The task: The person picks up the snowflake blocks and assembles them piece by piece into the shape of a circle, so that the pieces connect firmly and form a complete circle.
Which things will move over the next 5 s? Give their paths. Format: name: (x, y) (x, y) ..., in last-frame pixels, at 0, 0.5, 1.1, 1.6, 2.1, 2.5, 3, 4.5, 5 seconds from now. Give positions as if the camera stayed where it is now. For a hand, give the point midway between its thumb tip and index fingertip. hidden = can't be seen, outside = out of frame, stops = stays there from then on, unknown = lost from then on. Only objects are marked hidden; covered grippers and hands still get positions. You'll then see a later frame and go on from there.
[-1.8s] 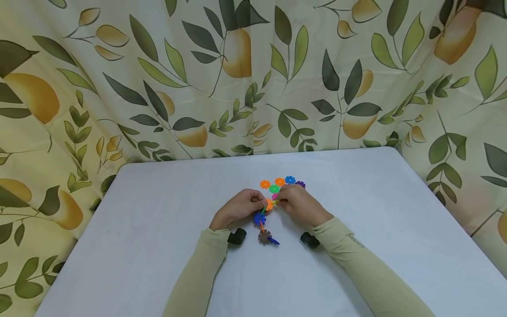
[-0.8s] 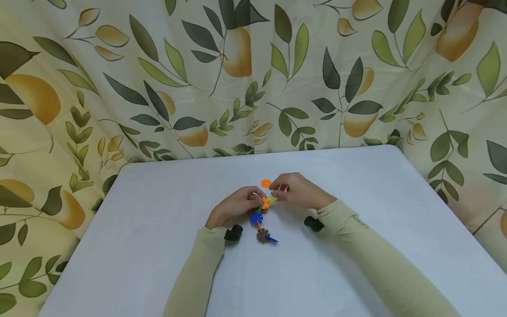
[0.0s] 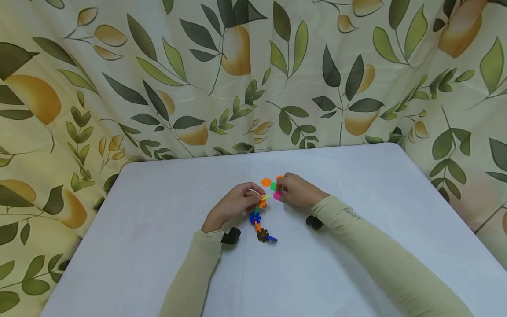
multicolored snowflake block chain: (255, 218) (255, 220) (255, 222) (255, 222) (257, 223) (258, 225) (256, 226) (255, 231) (255, 231)
pink snowflake block: (277, 195) (282, 199) (291, 200) (297, 195) (285, 197) (279, 201) (277, 203) (270, 203) (269, 202)
left hand: (272, 196) (275, 198) (274, 202) (276, 203) (278, 204) (279, 205) (278, 205) stops
right hand: (287, 197) (292, 200) (299, 201) (307, 194) (294, 195) (287, 198) (284, 199) (308, 183) (303, 185)

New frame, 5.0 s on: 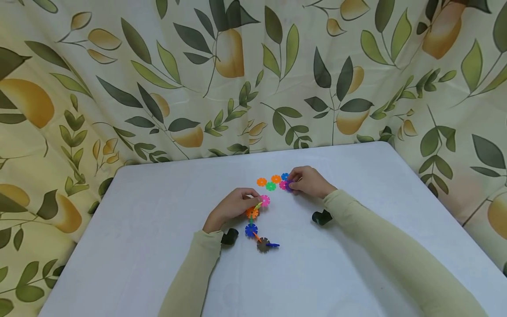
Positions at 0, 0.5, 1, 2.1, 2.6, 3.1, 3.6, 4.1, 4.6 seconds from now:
purple snowflake block: (289, 186) (276, 198) (271, 201) (266, 203) stops
light blue snowflake block: (285, 177) (285, 177) (285, 177) (285, 177) (285, 177) (285, 177) (289, 179) (283, 192) (274, 200)
right hand: (298, 184) (287, 199) (282, 203) (283, 191) (296, 173) (295, 176) (299, 178) (292, 190) (283, 198)

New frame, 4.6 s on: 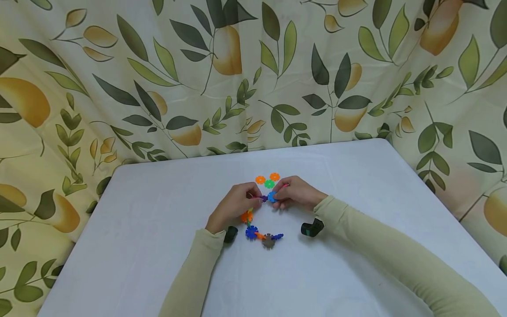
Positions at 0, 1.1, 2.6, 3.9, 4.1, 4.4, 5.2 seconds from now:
multicolored snowflake block chain: (252, 232) (256, 235) (259, 242) stops
purple snowflake block: (264, 198) (259, 199) (254, 205) hidden hidden hidden hidden
light blue snowflake block: (273, 197) (266, 198) (260, 201) stops
magenta snowflake block: hidden hidden (283, 184) (270, 198) (268, 199) (267, 200) (265, 202)
right hand: (282, 195) (275, 196) (292, 184) (279, 202) (277, 203) stops

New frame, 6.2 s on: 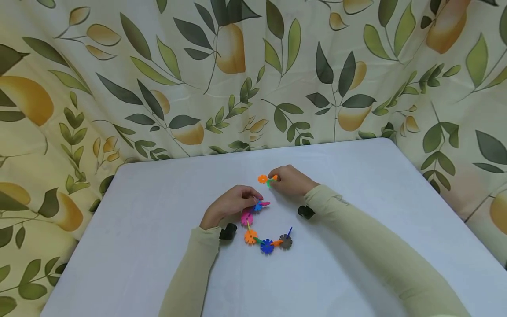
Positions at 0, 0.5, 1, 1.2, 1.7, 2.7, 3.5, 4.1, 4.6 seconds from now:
green snowflake block: (270, 182) (273, 185) (277, 191) (277, 195) (273, 203) (269, 205) stops
right hand: (279, 181) (282, 186) (286, 190) (286, 193) (283, 201) (277, 203) (275, 204) (280, 187) (285, 171)

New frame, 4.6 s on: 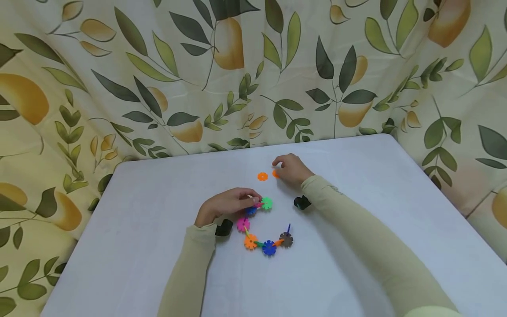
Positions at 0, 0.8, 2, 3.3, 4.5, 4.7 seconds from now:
pink snowflake block: (243, 225) (241, 227) (239, 230) (246, 237) (243, 242) (244, 241)
purple snowflake block: hidden (244, 219) (241, 221) (246, 228) (242, 233) (242, 232)
light blue snowflake block: (251, 211) (247, 212) (244, 213) (246, 220) (242, 225) (242, 224)
magenta snowflake block: (259, 205) (255, 205) (252, 208) (251, 212) (246, 216) (246, 215)
green snowflake block: (267, 203) (263, 203) (260, 204) (259, 206) (255, 213) (254, 213)
orange snowflake block: (275, 173) (282, 179) (270, 206) (266, 205) (262, 209) (262, 209)
right hand: (285, 169) (291, 179) (283, 209) (276, 208) (267, 177) (268, 179)

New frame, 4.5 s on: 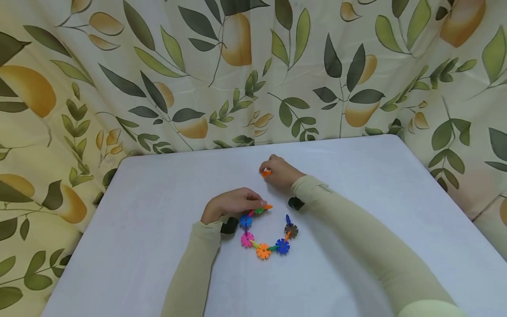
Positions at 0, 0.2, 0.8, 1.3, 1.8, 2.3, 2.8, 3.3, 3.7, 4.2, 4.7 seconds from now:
orange snowflake block: (266, 173) (267, 174) (281, 187) (293, 198) (283, 207) (279, 206) (277, 207) stops
right hand: (271, 175) (273, 177) (289, 190) (303, 196) (292, 206) (291, 204) (288, 204) (285, 204) (284, 204) (295, 205) (300, 227)

